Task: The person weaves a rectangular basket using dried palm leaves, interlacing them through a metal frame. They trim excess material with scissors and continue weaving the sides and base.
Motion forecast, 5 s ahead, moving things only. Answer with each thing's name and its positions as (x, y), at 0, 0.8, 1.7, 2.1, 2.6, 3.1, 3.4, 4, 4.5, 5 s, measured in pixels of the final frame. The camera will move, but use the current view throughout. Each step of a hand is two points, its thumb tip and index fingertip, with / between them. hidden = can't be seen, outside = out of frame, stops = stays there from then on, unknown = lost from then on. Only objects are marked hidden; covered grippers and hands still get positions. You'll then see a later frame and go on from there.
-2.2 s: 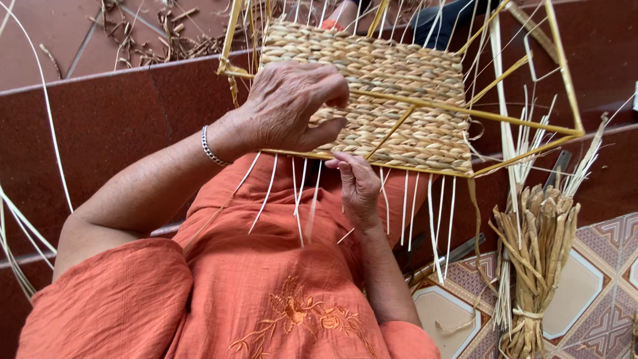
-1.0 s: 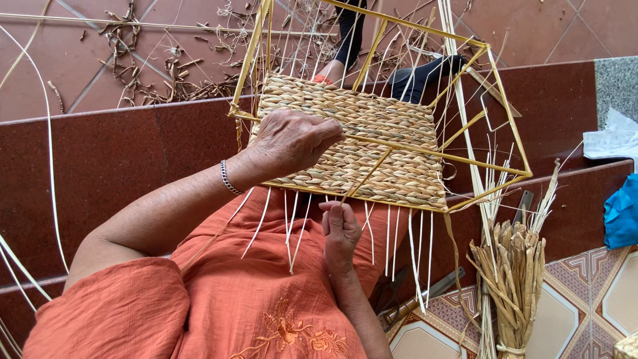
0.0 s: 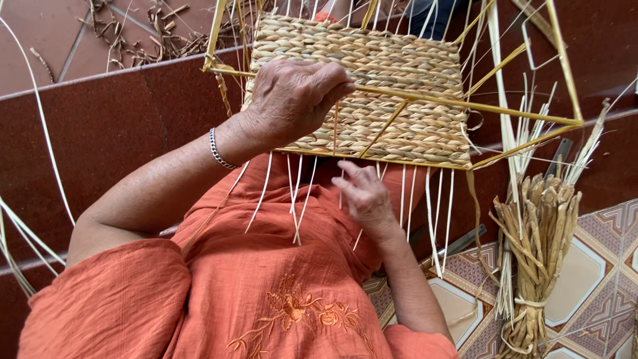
left hand: (354, 88)/(331, 88) (359, 84)/(335, 85) (349, 80)/(329, 79) (343, 77)/(319, 84) (352, 90)/(329, 92) (356, 86)/(333, 89) (354, 87)/(332, 89) (355, 90)/(334, 89) (359, 92)/(335, 93) (345, 95)/(325, 101)
right hand: (345, 180)/(336, 174) (340, 168)/(333, 169) (362, 151)/(361, 139) (420, 182)/(419, 177) (379, 178)/(381, 169) (383, 159)/(367, 167) (377, 166)/(363, 175) (362, 177)/(358, 186) (363, 181)/(357, 182) (478, 200)/(473, 193)

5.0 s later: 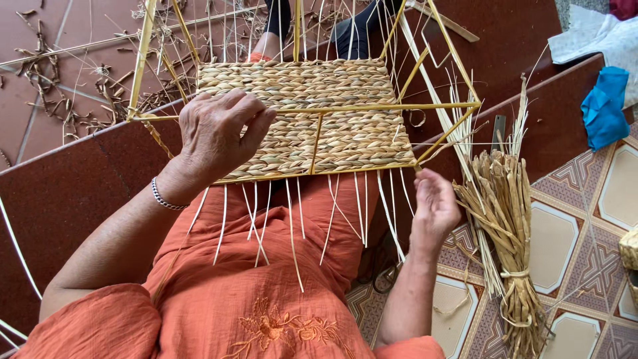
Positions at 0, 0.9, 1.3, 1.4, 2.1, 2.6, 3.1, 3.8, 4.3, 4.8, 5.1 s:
yellow metal basket frame with woven base: (299, 114) (296, 117) (296, 112) (298, 110) (296, 106) (296, 114) (229, 57) (243, 76) (271, 116) (262, 120) (262, 118)
left hand: (271, 111)/(255, 120) (118, 142)/(103, 132) (207, 171)/(197, 156) (209, 168)/(200, 151) (193, 128)/(212, 134) (196, 152)/(205, 145) (228, 145)/(228, 125) (317, 145)/(302, 116) (303, 201)/(302, 189) (187, 178)/(179, 168) (183, 178)/(185, 178)
right hand: (426, 181)/(421, 176) (425, 181)/(438, 166) (418, 155)/(428, 139) (420, 152)/(423, 143) (418, 133)/(426, 124) (203, 142)/(227, 107) outside/(324, 22) outside outside (407, 20)/(405, 19) (391, 168)/(380, 167)

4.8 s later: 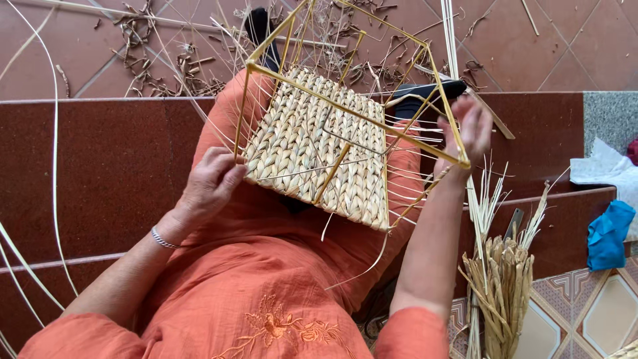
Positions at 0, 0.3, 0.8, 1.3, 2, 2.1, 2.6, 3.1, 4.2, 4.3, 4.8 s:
yellow metal basket frame with woven base: (319, 142) (321, 140) (319, 152) (332, 143) (333, 150) (334, 146) (330, 157) (324, 173) (317, 178) (318, 177) (333, 185)
left hand: (240, 166)/(236, 155) (236, 164)/(237, 165) (231, 153)/(225, 172) (237, 123)/(225, 151) (225, 133)/(210, 157) (223, 130)/(208, 154) (234, 129)/(226, 149) (176, 92)/(188, 90) (92, 107)/(67, 86) (92, 147)/(60, 127) (360, 252)/(361, 226)
right hand: (466, 109)/(462, 107) (414, 219)/(403, 215) (435, 211)/(417, 226) (475, 222)/(458, 222) (446, 183)/(429, 152) (446, 179)/(430, 146) (445, 181)/(427, 151) (447, 186)/(432, 157) (469, 248)/(470, 235) (491, 270)/(493, 263) (456, 269)/(457, 267)

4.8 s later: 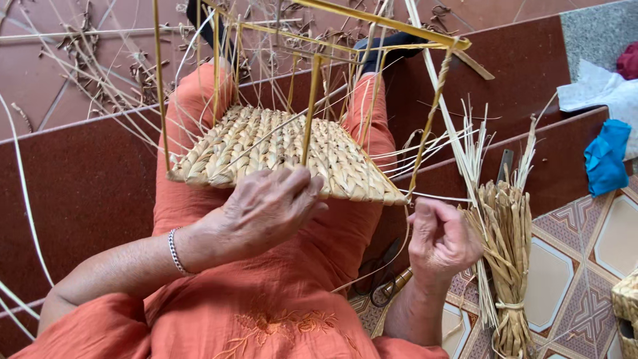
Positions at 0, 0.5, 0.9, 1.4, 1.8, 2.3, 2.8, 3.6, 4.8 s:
yellow metal basket frame with woven base: (284, 145) (291, 147) (295, 149) (297, 152) (288, 147) (290, 141) (298, 140) (278, 132) (283, 138)
left hand: (321, 203)/(315, 177) (358, 196)/(349, 179) (359, 192)/(341, 181) (377, 188)/(372, 180) (377, 166)/(374, 155) (395, 186)/(398, 165) (337, 201)/(349, 187) (396, 188)/(407, 164) (352, 179)/(344, 174)
right hand: (424, 202)/(425, 200) (394, 217)/(391, 211) (398, 213)/(394, 212) (400, 206)/(410, 195) (390, 212)/(398, 209) (371, 196)/(379, 188) (387, 214)/(394, 210) (363, 197)/(385, 188) (355, 185)/(365, 176)

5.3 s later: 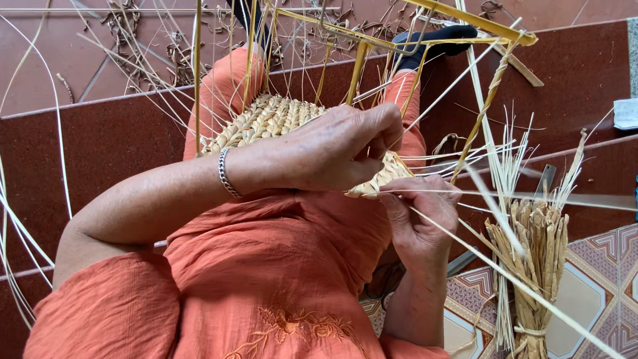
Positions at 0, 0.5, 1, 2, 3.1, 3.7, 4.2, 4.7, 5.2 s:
yellow metal basket frame with woven base: (294, 122) (297, 130) (310, 132) (311, 127) (314, 130) (326, 143) (335, 132) (331, 130) (325, 129)
left hand: (377, 161)/(387, 143) (374, 185)/(399, 154) (381, 169)/(422, 94) (401, 123)/(426, 80) (255, 155)/(249, 137) (280, 122)/(285, 82) (378, 128)/(357, 110) outside outside
right hand: (382, 189)/(386, 189) (411, 177)/(423, 166) (401, 160)/(473, 122) (409, 153)/(419, 144) (304, 161)/(308, 139) (346, 167)/(364, 147) (350, 161)/(390, 122) (431, 94)/(445, 79) outside

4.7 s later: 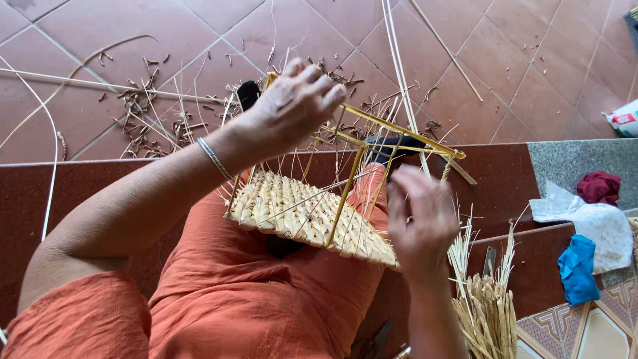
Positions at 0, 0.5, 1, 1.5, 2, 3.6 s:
left hand: (323, 99)/(332, 89) (336, 100)/(329, 108) (347, 121)/(355, 112) (353, 111)/(350, 121) (368, 125)/(356, 136) (411, 140)/(394, 150)
right hand: (388, 185)/(396, 176) (364, 119)/(369, 115) (375, 119)/(370, 115) (404, 146)/(416, 133) (412, 143)/(411, 139) (485, 159)/(479, 156)

